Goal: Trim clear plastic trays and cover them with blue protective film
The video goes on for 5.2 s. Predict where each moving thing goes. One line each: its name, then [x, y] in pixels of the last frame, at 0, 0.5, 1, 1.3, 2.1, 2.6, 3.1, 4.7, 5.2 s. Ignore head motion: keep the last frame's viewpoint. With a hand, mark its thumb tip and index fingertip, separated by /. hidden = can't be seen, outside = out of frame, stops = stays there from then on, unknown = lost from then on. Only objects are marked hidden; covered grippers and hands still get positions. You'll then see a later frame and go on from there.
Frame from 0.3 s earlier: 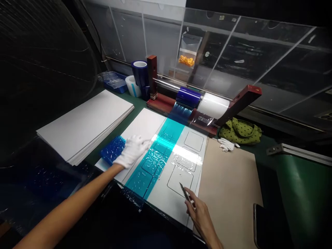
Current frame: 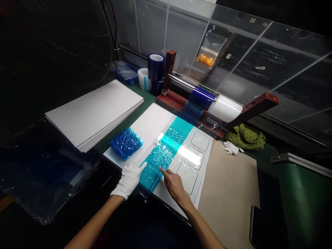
utility knife: [164, 173] [148, 164] [161, 176] [177, 192] [189, 193] [183, 181] [171, 157] [174, 176] [177, 175]
tray covered in blue film: [161, 156] [157, 158] [151, 167] [149, 173] [123, 146] [125, 141] stops
film-covered plastic tray: [173, 138] [173, 138] [170, 142] [168, 146] [161, 157] stops
left hand: [139, 169]/[146, 163] [137, 170]/[141, 162] [129, 180]/[131, 184] [134, 181]/[134, 187] [107, 147]/[108, 147] [111, 138]/[109, 140] [148, 160]/[146, 155] [149, 165]/[150, 168] [153, 161]/[154, 162]
right hand: [167, 177]/[159, 168] [153, 164]/[147, 160] [168, 177]/[161, 172] [184, 194]/[174, 186] [193, 197]/[187, 184] [187, 185]/[183, 175] [177, 162]/[170, 154] [177, 181]/[176, 179] [179, 178]/[179, 176]

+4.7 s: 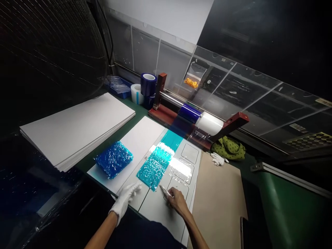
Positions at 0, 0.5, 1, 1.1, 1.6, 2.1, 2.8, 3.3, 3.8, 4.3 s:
utility knife: [166, 192] [167, 189] [164, 156] [163, 156] [169, 166] [176, 175] [194, 191] [199, 191] [216, 204] [219, 209]
film-covered plastic tray: [151, 172] [151, 172] [151, 177] [151, 179] [114, 157] [114, 158] [118, 158] stops
clear film strip: [182, 168] [182, 168] [182, 168] [182, 168] [182, 168] [182, 168] [181, 171] [180, 171] [164, 206] [164, 205]
left hand: [140, 182]/[141, 186] [144, 177]/[145, 177] unknown
right hand: [169, 197]/[168, 196] [170, 194]/[171, 193] [165, 159]/[165, 158] [165, 160]/[165, 158] [169, 169]/[171, 170] [176, 180]/[176, 178] [198, 194]/[196, 193] [203, 196]/[201, 194] [219, 222]/[215, 214] outside

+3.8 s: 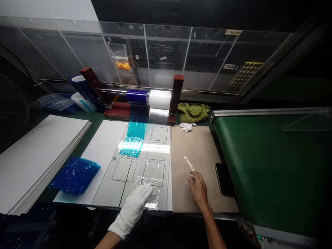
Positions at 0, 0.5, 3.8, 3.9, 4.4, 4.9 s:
clear film strip: [148, 190] [147, 196] hidden hidden hidden [146, 199]
left hand: [140, 198]/[154, 188] [147, 226]/[151, 207] unknown
right hand: [192, 178]/[189, 173] outside outside outside [309, 147]/[289, 146] unknown

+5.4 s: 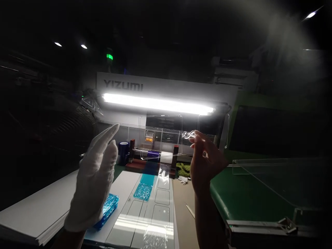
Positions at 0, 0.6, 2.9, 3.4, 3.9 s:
clear plastic tray: [160, 137] [135, 157] [160, 144] [137, 208] outside
clear plastic tray: [212, 135] [197, 145] [199, 151] [173, 195] [150, 234]
clear plastic sprue: [189, 136] [172, 147] [180, 146] [154, 205] [130, 241]
left hand: [115, 147]/[118, 128] [86, 152]/[107, 131] unknown
right hand: [198, 138]/[194, 133] [181, 150]/[178, 144] [190, 155]/[181, 154] [162, 209]/[158, 212] outside/[140, 212]

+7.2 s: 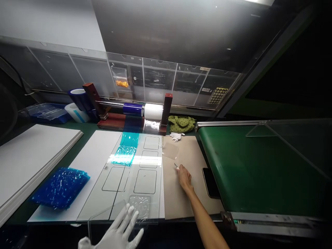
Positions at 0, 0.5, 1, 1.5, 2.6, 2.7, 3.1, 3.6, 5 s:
utility knife: [177, 167] outside outside outside [186, 189] stops
clear plastic tray: [108, 225] outside outside outside [135, 248] [140, 244] [154, 206] [152, 179] [150, 181]
clear plastic tray: [171, 150] [171, 150] [171, 150] [171, 150] [171, 150] [171, 150] [171, 150] [171, 150] [129, 226]
left hand: [94, 239]/[129, 209] outside unknown
right hand: [179, 170]/[178, 170] outside unknown

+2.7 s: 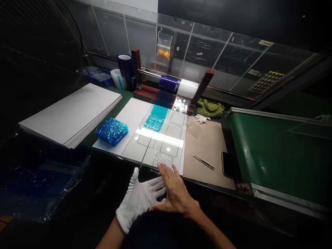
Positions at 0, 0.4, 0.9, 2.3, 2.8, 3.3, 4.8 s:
clear plastic tray: [158, 185] [171, 168] [170, 150] stops
clear plastic tray: [195, 129] [195, 129] [195, 129] [160, 166] [144, 200] [134, 214] hidden
clear plastic sprue: hidden hidden hidden [172, 164] [153, 202] [138, 228] [190, 244]
left hand: [137, 168]/[166, 174] [143, 161]/[165, 168] [142, 166]/[159, 167] [174, 185]/[156, 151] [145, 224]/[148, 187] outside/[137, 206] unknown
right hand: [152, 207]/[158, 164] [163, 170]/[169, 145] [167, 150]/[170, 135] [178, 155]/[175, 160] [158, 193]/[156, 202] [137, 225]/[139, 231] [192, 234]/[190, 233]

